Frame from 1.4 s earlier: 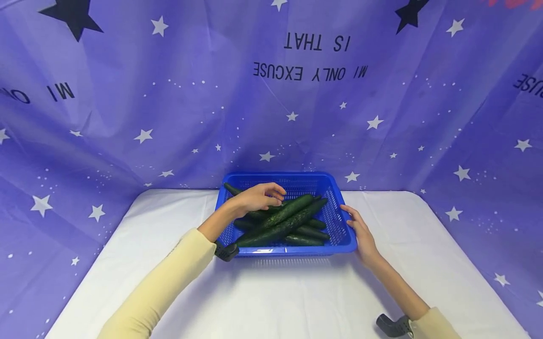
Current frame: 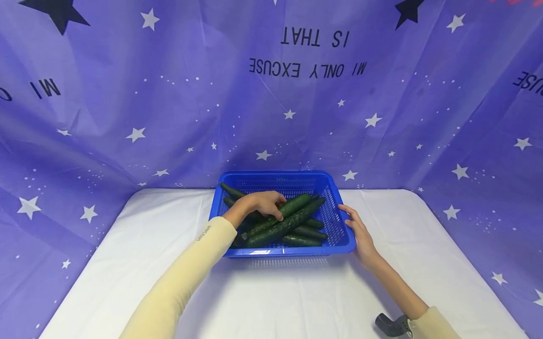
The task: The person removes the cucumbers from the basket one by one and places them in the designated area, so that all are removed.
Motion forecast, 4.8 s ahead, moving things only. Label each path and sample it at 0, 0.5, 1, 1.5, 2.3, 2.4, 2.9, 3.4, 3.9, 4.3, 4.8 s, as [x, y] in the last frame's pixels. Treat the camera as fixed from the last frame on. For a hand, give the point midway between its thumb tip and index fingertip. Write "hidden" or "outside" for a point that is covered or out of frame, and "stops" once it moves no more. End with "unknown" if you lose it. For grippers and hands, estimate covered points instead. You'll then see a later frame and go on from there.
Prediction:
dark green cucumber: [274, 218] [279, 211] [272, 187] [244, 172] [197, 197] [194, 201] [190, 217] [188, 229] [192, 241] stops
left hand: [284, 211] [288, 205] [284, 167] [252, 146] [201, 165] [199, 169] [193, 186] [190, 199] [196, 211] [197, 216] [197, 218]

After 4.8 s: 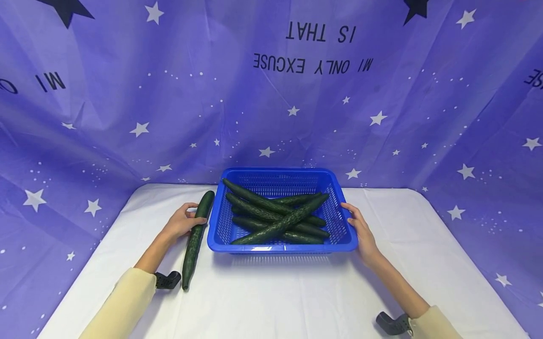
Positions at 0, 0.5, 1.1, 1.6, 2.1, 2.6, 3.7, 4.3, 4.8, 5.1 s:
left hand: [200, 214] [198, 214] [204, 186] [249, 182] [273, 180] [284, 196] [290, 204] [295, 210] [301, 212] [301, 213]

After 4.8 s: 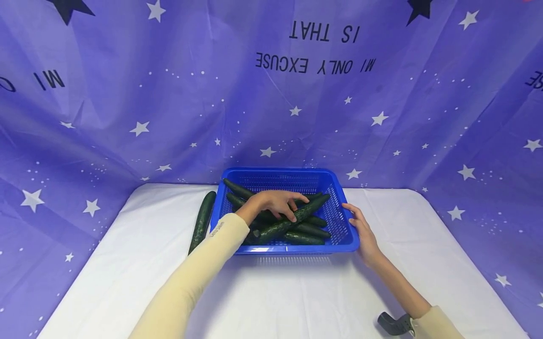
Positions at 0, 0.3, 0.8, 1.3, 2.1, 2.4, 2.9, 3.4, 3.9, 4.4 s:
dark green cucumber: [286, 223] [285, 224] [288, 217] [288, 200] [265, 185] [254, 188] [229, 197] [207, 208] [188, 217] [185, 227]
left hand: [302, 212] [303, 214] [303, 206] [304, 182] [277, 158] [265, 161] [239, 164] [214, 174] [193, 184] [190, 194]

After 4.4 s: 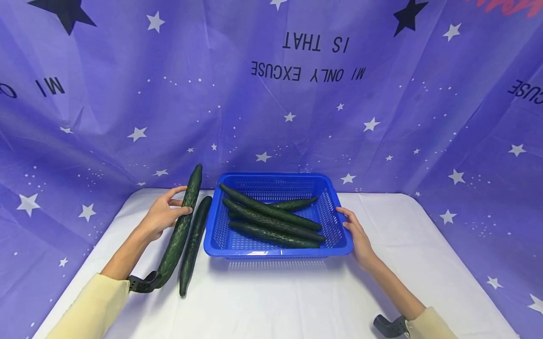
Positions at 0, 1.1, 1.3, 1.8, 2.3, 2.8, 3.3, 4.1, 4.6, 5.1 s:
dark green cucumber: [181, 231] [179, 245] stops
left hand: [186, 198] [185, 216] [185, 217] [184, 219] [184, 220] [180, 220] [195, 194] [268, 189] [283, 196] [279, 210]

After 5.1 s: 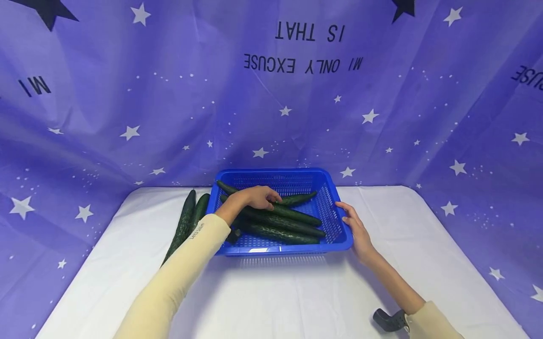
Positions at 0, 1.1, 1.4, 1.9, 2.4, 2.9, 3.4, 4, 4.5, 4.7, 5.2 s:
dark green cucumber: [267, 206] [261, 204] [249, 200] [225, 190] [201, 192] [168, 210] [159, 229] [157, 240] [158, 243] stops
left hand: [277, 206] [273, 208] [264, 201] [237, 188] [205, 187] [176, 198] [163, 212] [162, 222] stops

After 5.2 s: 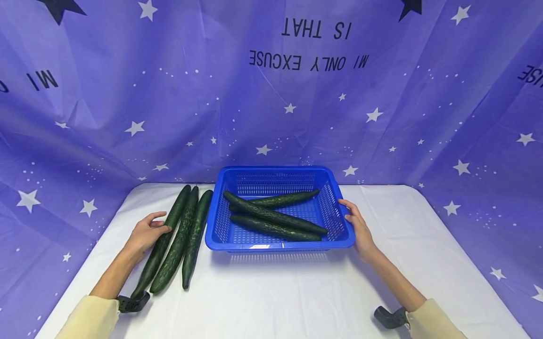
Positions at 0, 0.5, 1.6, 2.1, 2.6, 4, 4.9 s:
dark green cucumber: [274, 217] [274, 217] [274, 217] [274, 217] [274, 217] [265, 190] [198, 201]
left hand: [165, 222] [169, 194] [261, 178] [279, 200] [279, 215] [273, 190] [209, 194]

